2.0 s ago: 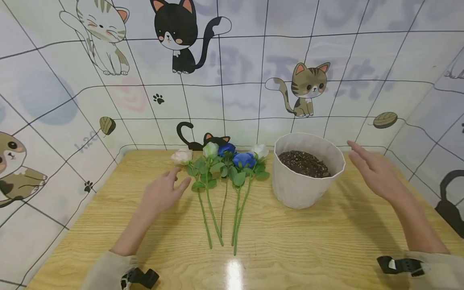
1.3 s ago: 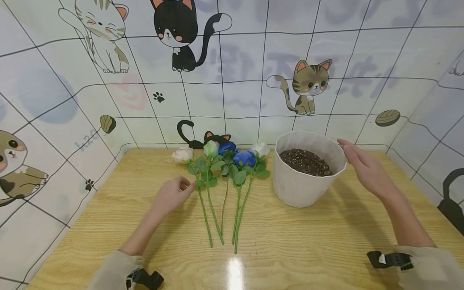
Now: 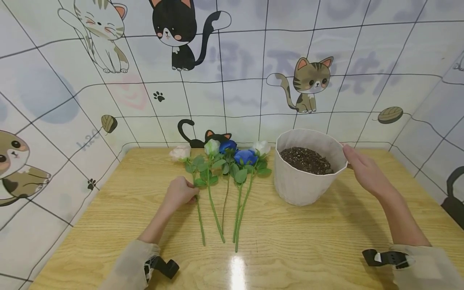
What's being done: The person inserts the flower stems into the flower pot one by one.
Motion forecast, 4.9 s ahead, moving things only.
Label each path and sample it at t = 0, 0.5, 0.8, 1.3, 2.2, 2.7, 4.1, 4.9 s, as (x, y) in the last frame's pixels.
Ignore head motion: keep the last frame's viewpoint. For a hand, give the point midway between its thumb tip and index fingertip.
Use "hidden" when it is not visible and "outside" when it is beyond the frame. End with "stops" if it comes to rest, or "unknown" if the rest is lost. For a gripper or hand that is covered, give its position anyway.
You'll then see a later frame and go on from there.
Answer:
pale pink rose: (196, 185) (193, 182) (194, 178) (194, 164) (206, 142) (215, 125) (268, 79) (286, 85)
left hand: (199, 194) (198, 188) (195, 178) (200, 166) (215, 151) (224, 135) (278, 90) (296, 94)

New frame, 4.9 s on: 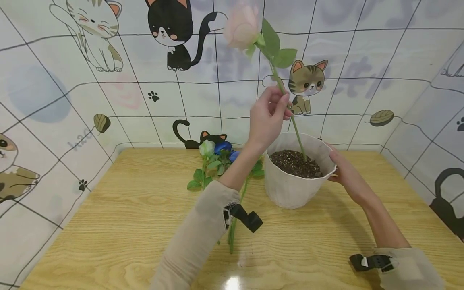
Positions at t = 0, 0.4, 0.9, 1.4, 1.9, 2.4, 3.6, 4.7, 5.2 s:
pale pink rose: (282, 87) (289, 90) (299, 94) (302, 96) (305, 98) (312, 100) (312, 103) (307, 102) (307, 101)
left hand: (292, 96) (298, 101) (307, 106) (310, 108) (310, 113) (314, 116) (314, 123) (308, 115) (303, 116)

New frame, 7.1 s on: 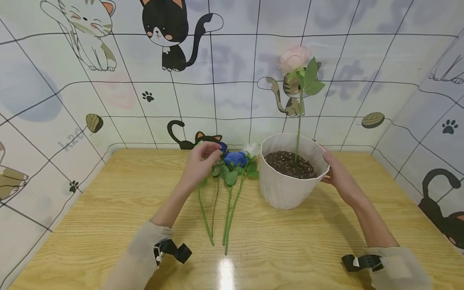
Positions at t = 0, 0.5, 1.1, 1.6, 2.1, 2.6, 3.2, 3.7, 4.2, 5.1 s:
pale green rose: (199, 190) (199, 190) (199, 190) (199, 185) (197, 184) (192, 181) (190, 172) (193, 165) (195, 154) (200, 112)
left hand: (223, 150) (208, 157) (199, 168) (201, 177) (200, 175) (194, 170) (194, 162) (195, 155) (198, 146) (204, 109)

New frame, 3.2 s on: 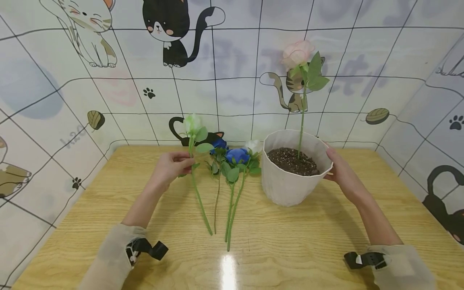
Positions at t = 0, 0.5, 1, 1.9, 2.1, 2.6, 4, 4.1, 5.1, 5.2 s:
pale green rose: (192, 169) (195, 163) (197, 152) (202, 110) (206, 99) (225, 88) (265, 93) (265, 93) (275, 98) (275, 98)
left hand: (196, 159) (197, 152) (199, 143) (206, 106) (209, 94) (231, 82) (272, 94) (273, 95) (280, 99) (281, 99)

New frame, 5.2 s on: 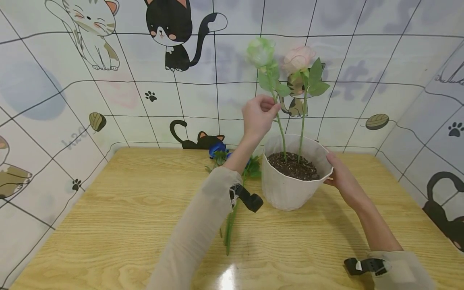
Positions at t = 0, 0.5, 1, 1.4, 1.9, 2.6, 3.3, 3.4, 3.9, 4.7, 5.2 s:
pale green rose: (276, 102) (275, 106) (272, 108) (268, 109) (267, 109) (262, 110) (257, 111) (256, 111) (258, 112) (287, 106) (285, 105)
left hand: (281, 104) (279, 107) (278, 110) (274, 111) (274, 111) (265, 102) (254, 104) (253, 104) (263, 111) (289, 114) (293, 115)

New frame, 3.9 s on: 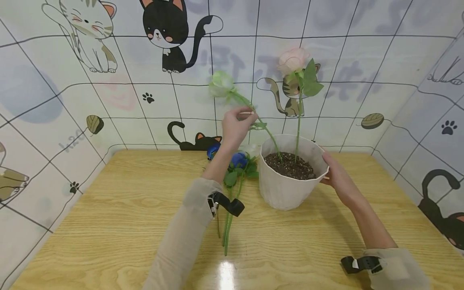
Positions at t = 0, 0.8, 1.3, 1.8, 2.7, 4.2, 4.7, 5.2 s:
pale green rose: (254, 113) (283, 106) (280, 105) (280, 106) (277, 104) (267, 106) stops
left hand: (259, 112) (285, 114) (289, 115) (286, 116) (283, 116) (256, 98) (245, 107) (236, 120)

